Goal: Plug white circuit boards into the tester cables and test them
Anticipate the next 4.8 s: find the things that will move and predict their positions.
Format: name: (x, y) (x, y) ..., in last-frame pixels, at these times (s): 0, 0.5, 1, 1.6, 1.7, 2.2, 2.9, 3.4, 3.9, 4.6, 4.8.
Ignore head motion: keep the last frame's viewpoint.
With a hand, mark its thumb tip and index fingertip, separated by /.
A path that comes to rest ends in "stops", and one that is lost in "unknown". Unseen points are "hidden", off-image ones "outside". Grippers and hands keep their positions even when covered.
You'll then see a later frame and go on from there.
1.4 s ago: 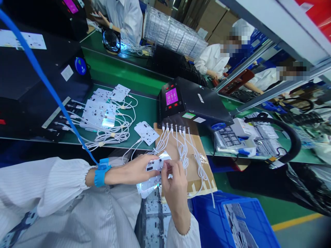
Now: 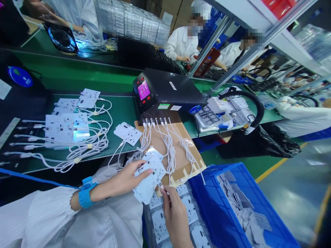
stack of white circuit boards: (150, 175) (129, 165) (149, 168) (158, 164) (158, 162) (154, 160) (155, 164) (159, 165) (166, 165) (167, 170) (167, 170)
white tester cable: (170, 155) (176, 158) (178, 162) (181, 158) (181, 155) (181, 153) (181, 154) (179, 155) hidden hidden hidden
white tester cable: (188, 152) (188, 152) (188, 152) (188, 152) (188, 152) (188, 152) (188, 152) (185, 159) (183, 143) (180, 142) (180, 142)
left hand: (153, 169)/(152, 165) (132, 157)/(129, 149) (152, 162)/(148, 153) (163, 161)/(156, 148) (164, 159)/(155, 146) (160, 156)/(150, 139) (160, 161)/(154, 144) (161, 159)/(156, 149) (173, 165)/(171, 155) (176, 166)/(173, 154) (176, 165)/(173, 155)
right hand: (163, 192)/(159, 189) (181, 192)/(175, 184) (167, 187)/(166, 180) (190, 172)/(185, 167) (181, 168)/(178, 164) (174, 165)/(172, 163) (173, 170)/(170, 168) (194, 178)/(198, 183) (196, 148)/(187, 143) (175, 154)/(179, 153) (175, 155)/(178, 153)

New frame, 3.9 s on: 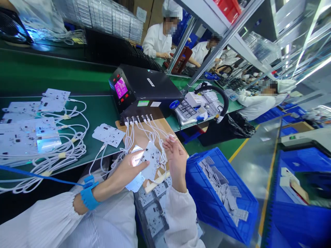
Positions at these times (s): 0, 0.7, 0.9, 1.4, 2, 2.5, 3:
stack of white circuit boards: (150, 161) (152, 165) (152, 165) (152, 166) (153, 167) (154, 165) (159, 162)
left hand: (156, 160)/(155, 150) (159, 160)/(157, 149) (159, 159)/(157, 150) (159, 159)/(158, 149) (159, 162)/(161, 151) (160, 162)/(163, 150) (161, 160)/(161, 148)
right hand: (177, 140)/(169, 137) (158, 149)/(162, 147) (158, 149)/(161, 147) (159, 149)/(161, 148) (158, 150)/(160, 149) (159, 150)/(160, 149) (163, 158)/(166, 149)

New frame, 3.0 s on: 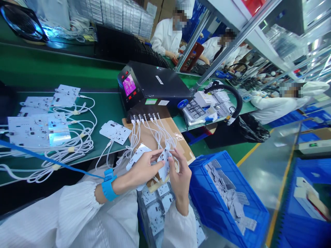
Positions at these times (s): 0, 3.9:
left hand: (167, 161)/(168, 148) outside

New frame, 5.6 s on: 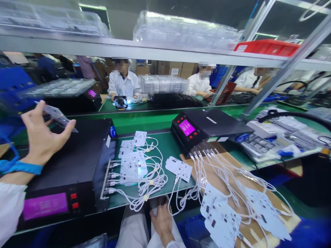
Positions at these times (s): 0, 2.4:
white circuit board: (59, 117) (79, 126)
left hand: (76, 128)/(43, 98) (87, 132)/(71, 116)
right hand: (154, 210)/(158, 206) (144, 209)/(148, 201)

